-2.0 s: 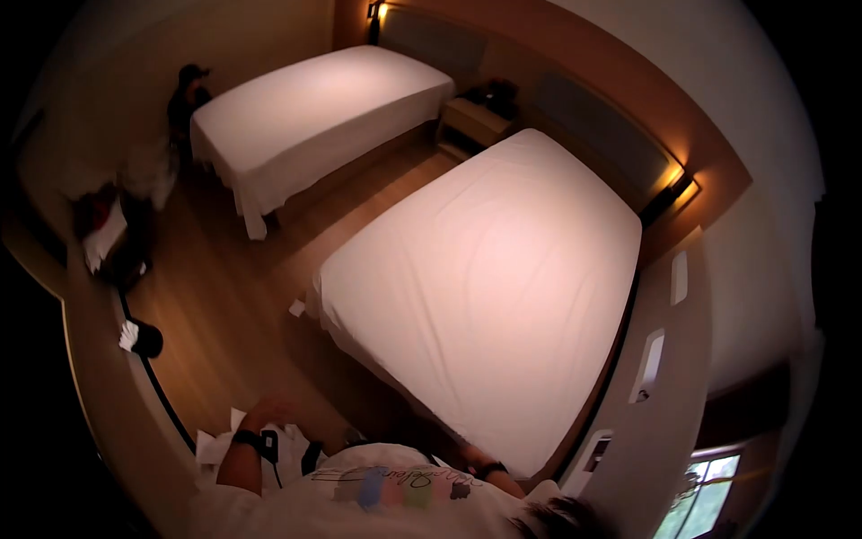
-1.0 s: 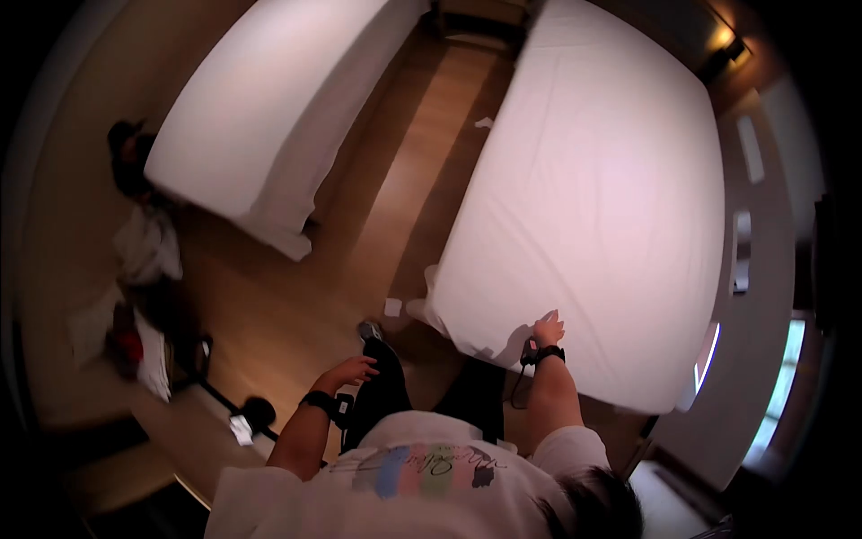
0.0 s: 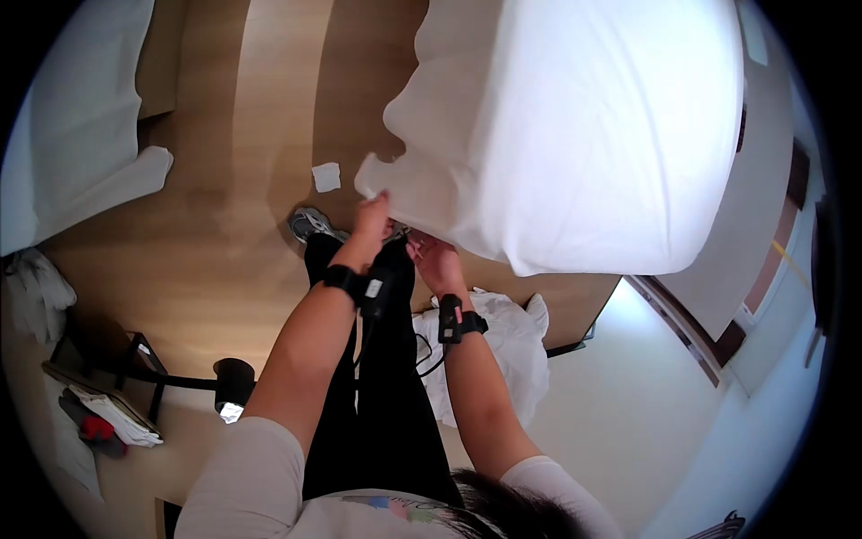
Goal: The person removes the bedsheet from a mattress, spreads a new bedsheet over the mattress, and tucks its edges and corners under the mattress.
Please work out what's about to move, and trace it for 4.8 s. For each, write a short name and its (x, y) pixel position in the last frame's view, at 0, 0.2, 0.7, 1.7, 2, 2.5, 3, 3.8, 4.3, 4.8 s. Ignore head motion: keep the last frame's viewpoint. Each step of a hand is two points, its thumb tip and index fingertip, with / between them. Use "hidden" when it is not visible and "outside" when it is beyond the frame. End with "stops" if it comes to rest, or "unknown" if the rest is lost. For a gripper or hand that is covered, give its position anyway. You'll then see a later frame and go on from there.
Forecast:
white flat bedsheet: (579, 141) (581, 125) (595, 74) outside outside outside outside stops
left hand: (385, 188)/(389, 203) (342, 203)/(341, 227) (340, 219)/(345, 235) (447, 98)/(441, 111) (445, 63)/(451, 71) (391, 58)/(396, 78) unknown
right hand: (438, 231)/(423, 224) (387, 266)/(380, 256) (581, 129)/(617, 114) (563, 99)/(575, 74) outside (408, 40)/(413, 48) outside unknown

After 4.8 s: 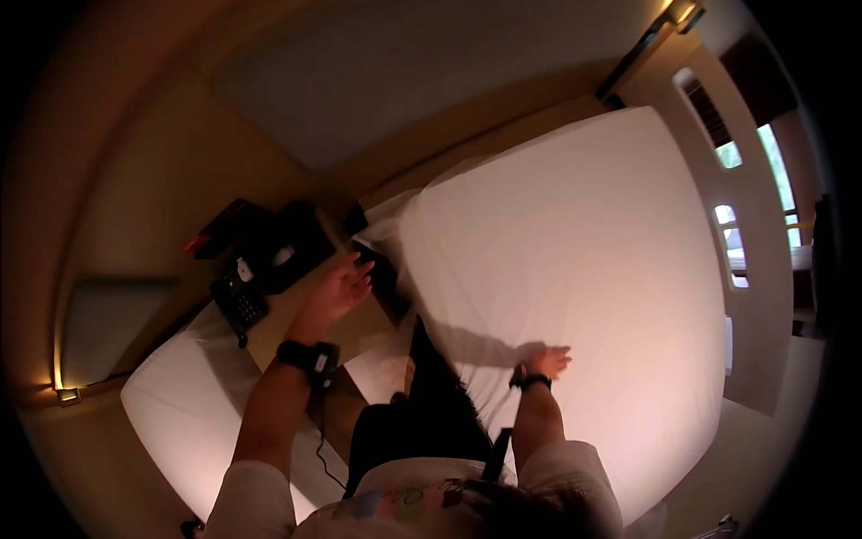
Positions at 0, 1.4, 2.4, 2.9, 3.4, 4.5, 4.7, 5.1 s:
white flat bedsheet: (566, 276) (537, 230) (615, 352) stops
left hand: (348, 276)/(355, 266) (390, 246)/(392, 248) (428, 445)/(445, 440) outside (580, 484)/(585, 469) outside outside outside
right hand: (538, 349)/(561, 349) (409, 202)/(413, 196) outside outside outside outside outside outside

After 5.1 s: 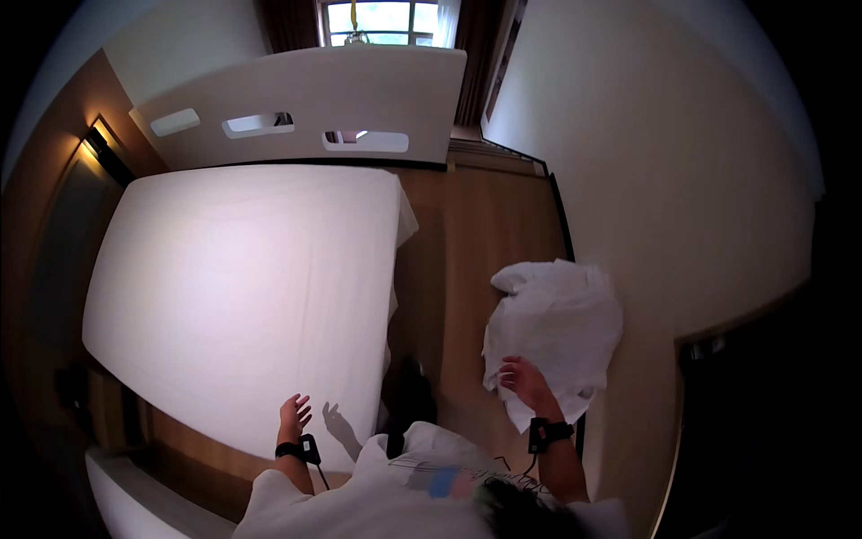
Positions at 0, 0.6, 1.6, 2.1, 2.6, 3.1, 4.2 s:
left hand: (295, 396)/(299, 392) (375, 209)/(380, 211) (329, 151)/(333, 155) (314, 137)/(316, 144) (296, 157)/(296, 166) (255, 174)/(243, 181) (268, 156)/(252, 167)
right hand: (517, 361)/(508, 357) (576, 239)/(569, 241) (408, 73)/(404, 77) (342, 67)/(340, 71) (289, 100)/(288, 103) (281, 164)/(284, 168) (274, 186)/(280, 191)

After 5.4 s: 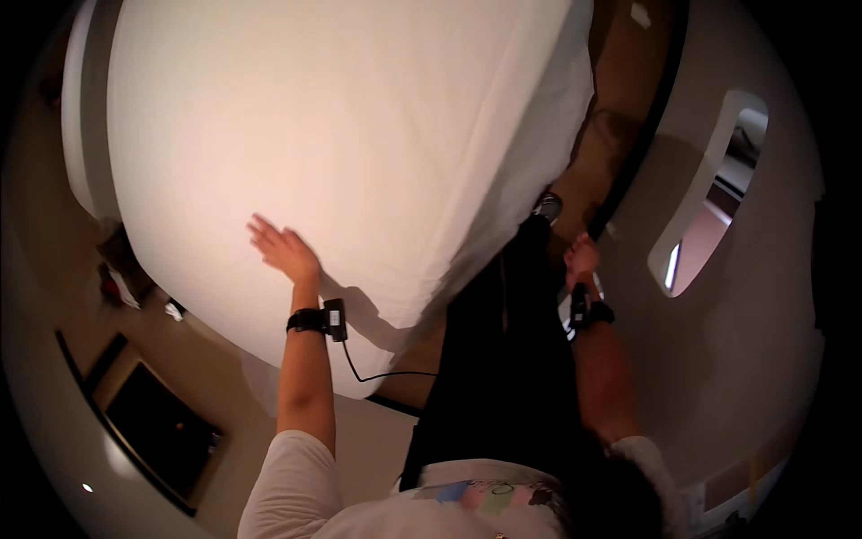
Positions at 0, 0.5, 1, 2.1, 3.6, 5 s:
white flat bedsheet: (337, 155) (337, 155) (337, 155) (337, 155) (225, 129) (300, 156)
left hand: (292, 231)/(263, 218) (466, 327)/(481, 313) (297, 212)/(275, 183) unknown
right hand: (584, 234)/(580, 237) (320, 207)/(285, 199) (446, 41)/outside (652, 274)/(653, 233) unknown

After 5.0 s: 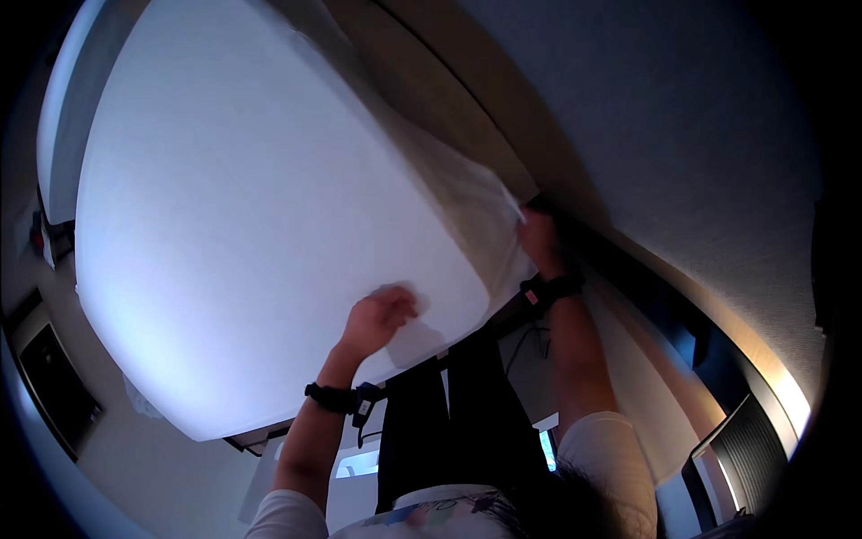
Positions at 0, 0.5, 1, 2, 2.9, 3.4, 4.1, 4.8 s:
white flat bedsheet: (276, 229) (240, 223) (227, 207) (218, 199) (205, 194) (197, 194) (208, 205) (236, 206)
left hand: (399, 315)/(412, 305) (437, 214)/(444, 170) (424, 199)/(436, 166) (446, 149)/(455, 139) (283, 319)/(232, 295) (271, 319)/(214, 291) (308, 330)/(244, 297) (304, 326)/(247, 294)
right hand: (513, 226)/(511, 218) (526, 191)/(523, 188) (522, 186)/(524, 181) (512, 205)/(514, 183) (349, 116)/(353, 126) (378, 60)/(381, 61) (425, 218)/(426, 200) (505, 212)/(516, 200)

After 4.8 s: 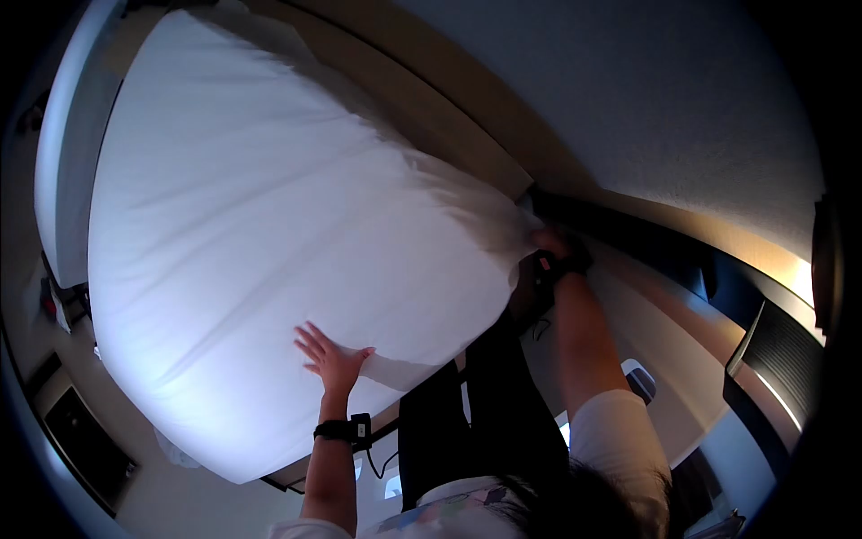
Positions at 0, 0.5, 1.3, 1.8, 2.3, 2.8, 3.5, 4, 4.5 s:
white flat bedsheet: (283, 243) (222, 233) (238, 226) (234, 221) (228, 230) (255, 225) (258, 225) (239, 201) (252, 201)
left hand: (367, 349)/(307, 325) (333, 285)/(310, 261) (333, 292)/(312, 270) (333, 295)/(314, 274) (334, 294)/(316, 272) (337, 294)/(315, 273) (336, 294)/(315, 272) (286, 226)/(262, 210) (281, 222)/(281, 218)
right hand: (532, 218)/(539, 206) (307, 263)/(284, 258) (330, 89)/(335, 100) (329, 31)/(328, 35) (291, 46)/(286, 45) (392, 132)/(394, 135) (357, 126)/(366, 125) (358, 103)/(354, 86) (383, 101)/(359, 92)

